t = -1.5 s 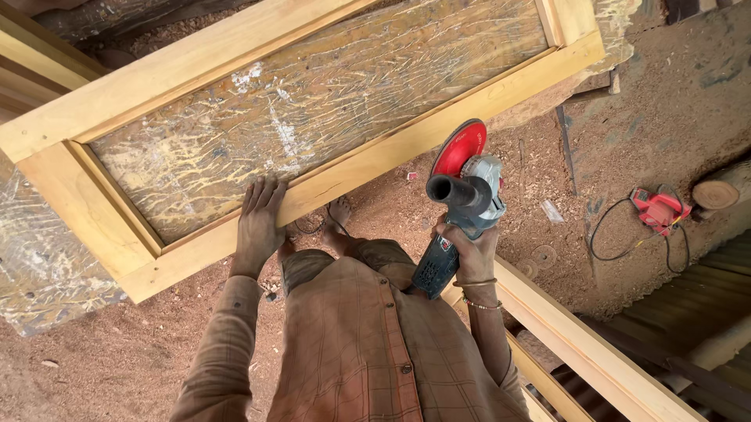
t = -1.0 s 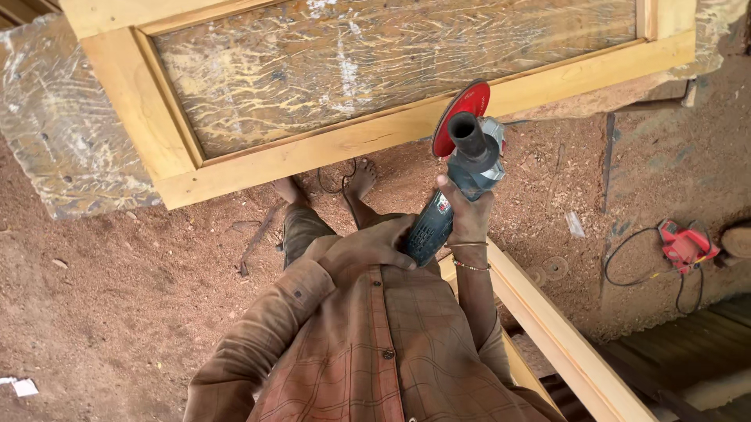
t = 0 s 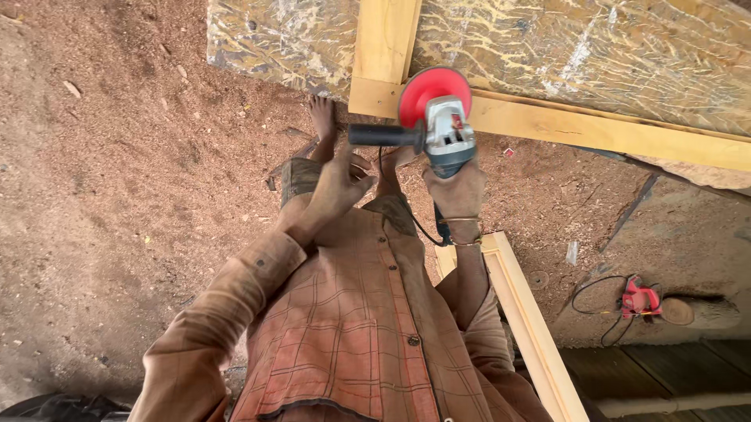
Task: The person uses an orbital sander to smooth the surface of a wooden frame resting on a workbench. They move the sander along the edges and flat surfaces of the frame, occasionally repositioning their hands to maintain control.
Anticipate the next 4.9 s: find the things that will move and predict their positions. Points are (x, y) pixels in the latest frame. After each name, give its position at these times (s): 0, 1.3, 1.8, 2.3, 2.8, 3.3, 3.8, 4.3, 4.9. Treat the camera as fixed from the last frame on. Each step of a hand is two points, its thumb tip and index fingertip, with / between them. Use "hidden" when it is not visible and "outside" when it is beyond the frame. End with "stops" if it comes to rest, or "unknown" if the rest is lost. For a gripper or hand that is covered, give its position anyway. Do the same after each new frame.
angle grinder sander with red disc: (447, 138) (464, 162) (480, 178) (436, 162) (442, 186) (508, 264) (584, 267) (578, 257) (523, 163)
long rectangular wooden frame: (575, 47) (575, 47) (594, 36) (557, 49) outside outside outside (584, 32) (636, 66)
left hand: (375, 177)/(365, 142) (363, 115)/(350, 93) (374, 65)/(364, 68) (219, 36)/(217, 35) (355, 103)/(376, 72) (538, 86)/(598, 47) (577, 83)/(619, 49) (531, 122)/(565, 93) (462, 182)/(470, 133)
right hand: (429, 166)/(457, 149) (435, 181)/(464, 181) (447, 190)/(473, 193) (412, 175)/(438, 170) (410, 187)/(431, 198) (492, 253)/(487, 256) (569, 261)/(564, 263) (556, 256)/(559, 259) (503, 182)/(535, 165)

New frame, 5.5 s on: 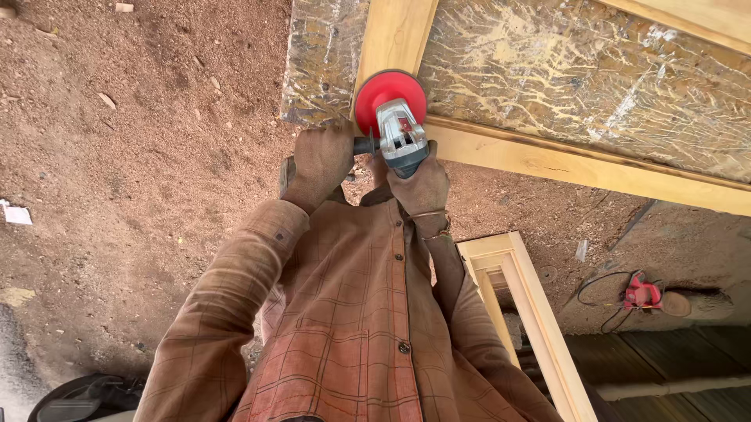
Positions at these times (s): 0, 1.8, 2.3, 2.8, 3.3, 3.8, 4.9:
angle grinder sander with red disc: (400, 137) outside (416, 111) (454, 215) (384, 212) (386, 195) (397, 64)
left hand: (343, 141)/(341, 136) outside (362, 127)/(350, 124) (399, 212)/(398, 197) (332, 219)/(327, 211) (331, 208)/(329, 204) (327, 91)/(324, 82)
right hand: (390, 163)/(421, 143) (426, 24)/outside (418, 153)/(448, 122) (441, 244)/(478, 221) (381, 249)/(411, 220) (385, 228)/(413, 196) (389, 117)/(421, 82)

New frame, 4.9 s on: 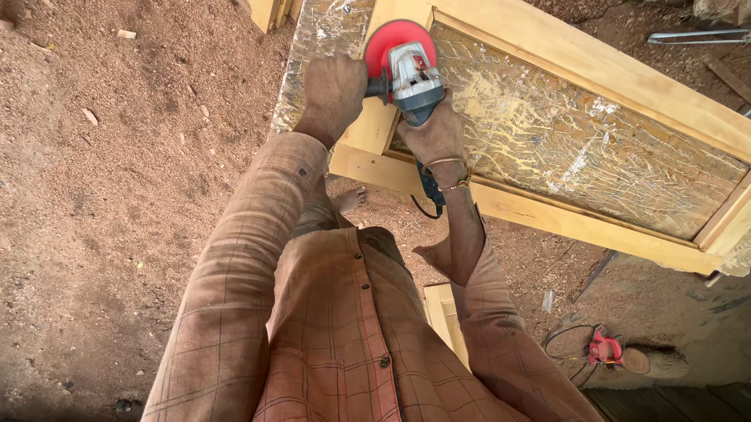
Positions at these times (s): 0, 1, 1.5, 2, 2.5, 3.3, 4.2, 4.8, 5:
angle grinder sander with red disc: (414, 82) (380, 179) (394, 130) (468, 0) (477, 25) outside outside (423, 55) (412, 85)
left hand: (347, 97)/(346, 88) (323, 181)/(324, 180) (328, 130)/(328, 120) outside (412, 11)/(415, 5) outside outside (355, 47)/(352, 32) (341, 73)/(340, 58)
right hand: (403, 127)/(433, 100) (372, 215)/(404, 196) (379, 169)/(414, 147) (441, 44)/(479, 28) (452, 69)/(488, 49) (428, 50)/(462, 30) (428, 47)/(465, 27) (405, 108)/(441, 89) (391, 132)/(426, 114)

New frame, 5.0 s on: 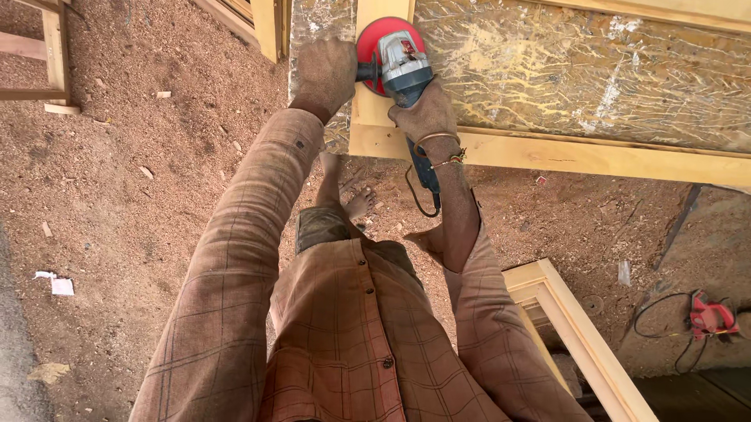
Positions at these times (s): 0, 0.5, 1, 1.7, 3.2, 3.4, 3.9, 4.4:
angle grinder sander with red disc: (404, 68) (393, 133) (389, 151) (390, 28) (366, 138) (380, 73) (378, 54) (361, 97)
left hand: (342, 79)/(338, 66) (336, 140)/(332, 128) (337, 142)/(335, 139) (332, 13)/(327, 8) (310, 123)/(306, 113) (320, 63)/(318, 49) (320, 48)/(315, 42) (305, 80)/(301, 78)
right hand: (395, 113)/(424, 90) (383, 174)/(419, 151) (377, 179)/(411, 159) (367, 68)/(416, 53) (345, 170)/(389, 157) (359, 111)/(403, 97) (357, 96)/(409, 78) (341, 131)/(376, 124)

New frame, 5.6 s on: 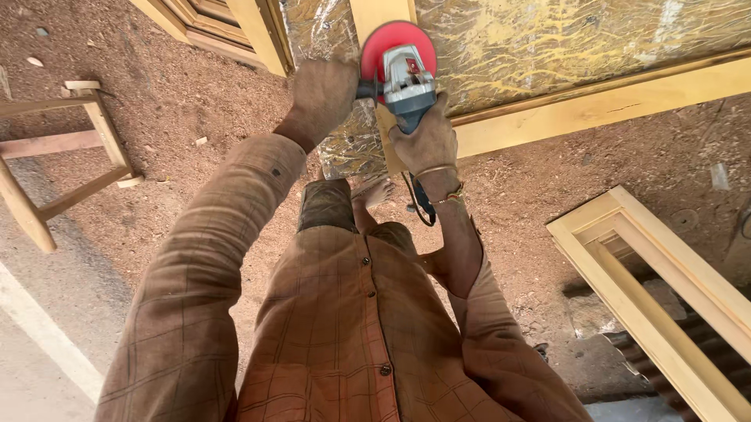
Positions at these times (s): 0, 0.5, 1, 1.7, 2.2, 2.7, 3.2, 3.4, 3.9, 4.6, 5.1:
angle grinder sander with red disc: (407, 86) (378, 186) (394, 158) (426, 22) (435, 43) (448, 64) (499, 192) (497, 215) (476, 268) (465, 225) (490, 209)
left hand: (340, 94)/(333, 88) (329, 187)/(325, 175) (340, 156)/(338, 134) (367, 30)/(369, 22) (380, 52)/(380, 42) (390, 68)/(385, 64) (372, 8)/outside outside (346, 128)/(304, 77) (338, 155)/(299, 120) (355, 185)/(337, 155)
right hand: (394, 129)/(434, 98) (373, 219)/(407, 195) (387, 190)/(427, 160) (425, 63)/(460, 26) (429, 75)/(466, 56) (442, 104)/(479, 77) (468, 222)/(513, 218) (465, 232)/(509, 227) (444, 281)/(477, 279) (439, 246)/(478, 231) (463, 230)/(501, 210)

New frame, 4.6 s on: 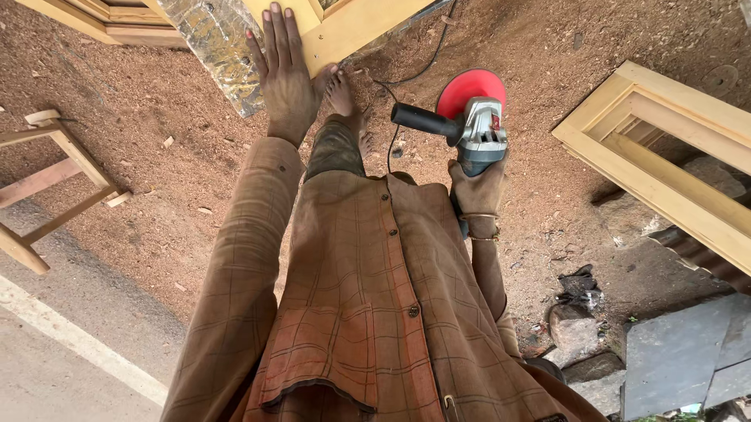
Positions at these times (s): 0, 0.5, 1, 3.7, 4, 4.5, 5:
angle grinder sander with red disc: (481, 135) (509, 109) (490, 44) outside outside outside outside
left hand: (335, 66)/(285, 19) (357, 104)/(333, 65) (377, 102)/(364, 68) (389, 3)/outside (446, 40)/(438, 41) outside unknown
right hand: (453, 162)/(498, 142) (479, 137)/(522, 111) (487, 87)/(518, 46) outside outside outside outside

